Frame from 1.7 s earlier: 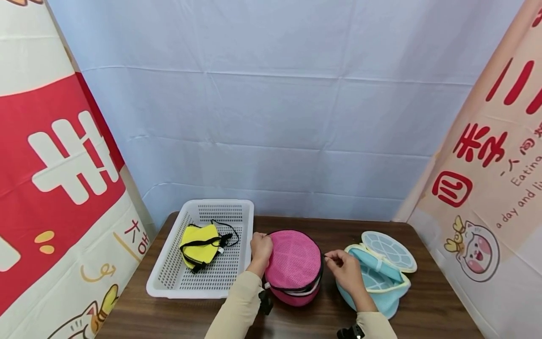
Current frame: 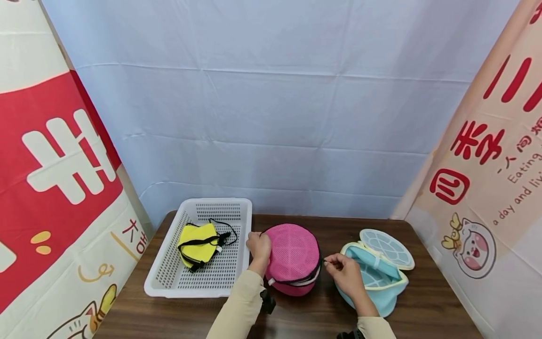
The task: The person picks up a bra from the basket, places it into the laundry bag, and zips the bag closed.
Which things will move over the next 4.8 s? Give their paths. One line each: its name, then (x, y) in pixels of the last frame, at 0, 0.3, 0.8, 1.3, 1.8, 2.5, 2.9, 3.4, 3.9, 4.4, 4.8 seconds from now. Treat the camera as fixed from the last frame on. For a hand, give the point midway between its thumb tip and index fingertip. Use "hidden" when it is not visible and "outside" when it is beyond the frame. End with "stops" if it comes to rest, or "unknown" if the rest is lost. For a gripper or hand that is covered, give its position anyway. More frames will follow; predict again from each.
left hand: (269, 234) (271, 237) (280, 226) (283, 227) (278, 233) (276, 232) (272, 232) (268, 232) (269, 232) (272, 229) (279, 224)

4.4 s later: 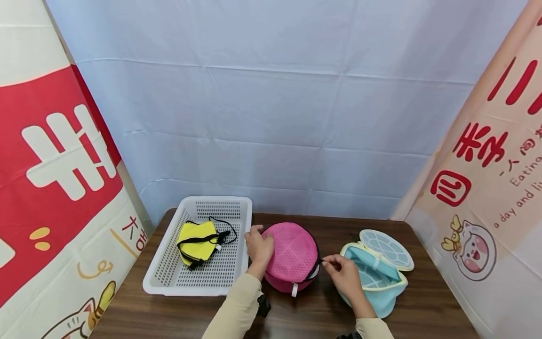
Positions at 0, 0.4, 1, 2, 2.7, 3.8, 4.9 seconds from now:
left hand: (272, 229) (279, 224) (284, 224) (279, 228) (271, 228) stops

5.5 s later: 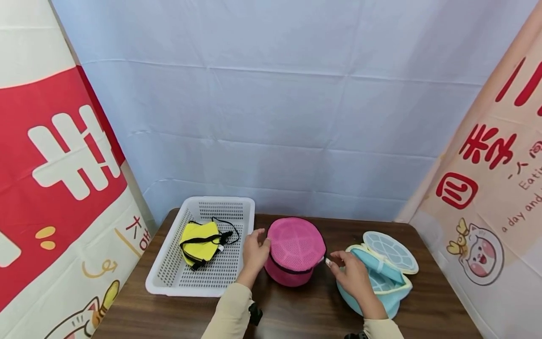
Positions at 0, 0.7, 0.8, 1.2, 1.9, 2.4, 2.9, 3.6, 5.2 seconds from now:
light blue mesh laundry bag: (379, 278) (379, 278) (379, 278) (376, 279) (374, 279) (375, 279) (374, 279) (370, 278) (366, 279)
left hand: (273, 234) (259, 236) (256, 237) (246, 237) (225, 237) (209, 238) (199, 242) (197, 241) (199, 247)
right hand: (336, 259) (351, 264) (354, 265) (365, 268) (385, 268) (399, 272) (409, 286) (412, 276) (403, 286)

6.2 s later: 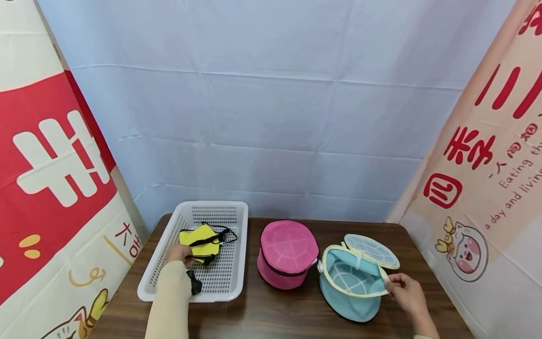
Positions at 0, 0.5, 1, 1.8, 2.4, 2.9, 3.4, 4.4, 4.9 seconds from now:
yellow bra with black straps: (202, 243) (204, 243) (209, 239) (211, 237) (215, 236) (219, 233) (227, 229) (250, 225) (266, 227)
left hand: (196, 254) (194, 251) (198, 244) (200, 239) (204, 237) (207, 234) (215, 231) (236, 227) (250, 228)

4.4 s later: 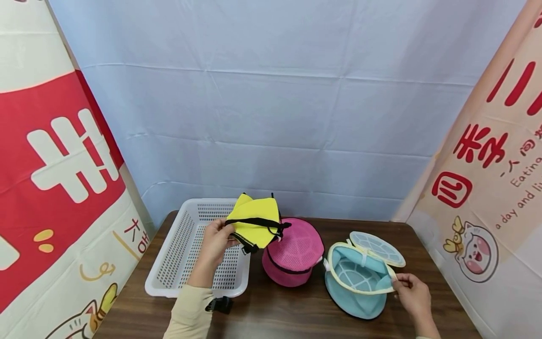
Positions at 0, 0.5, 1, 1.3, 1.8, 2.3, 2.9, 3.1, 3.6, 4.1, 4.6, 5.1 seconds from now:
yellow bra with black straps: (255, 222) (270, 224) (285, 230) (294, 235) (306, 237) (318, 239) (331, 253) (334, 256) (340, 263) (348, 269) (354, 272) (356, 272)
left hand: (241, 224) (255, 225) (269, 229) (278, 233) (291, 234) (302, 235) (317, 248) (319, 251) (327, 259) (334, 264) (339, 266) (342, 264)

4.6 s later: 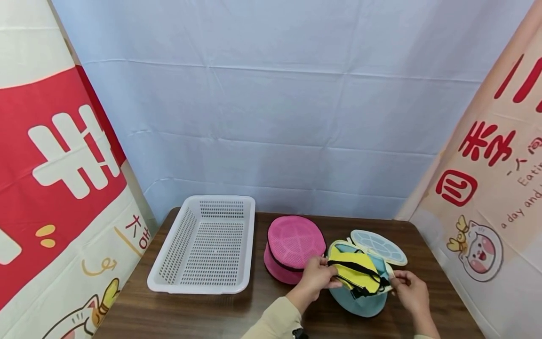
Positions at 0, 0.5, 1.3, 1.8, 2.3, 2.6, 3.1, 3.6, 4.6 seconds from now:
left hand: (341, 265) (344, 262) (348, 259) (352, 265) (353, 265) (353, 266) (353, 275) (365, 280) (371, 289)
right hand: (398, 276) (397, 275) (394, 273) (393, 273) (393, 273) (393, 272) (391, 272) stops

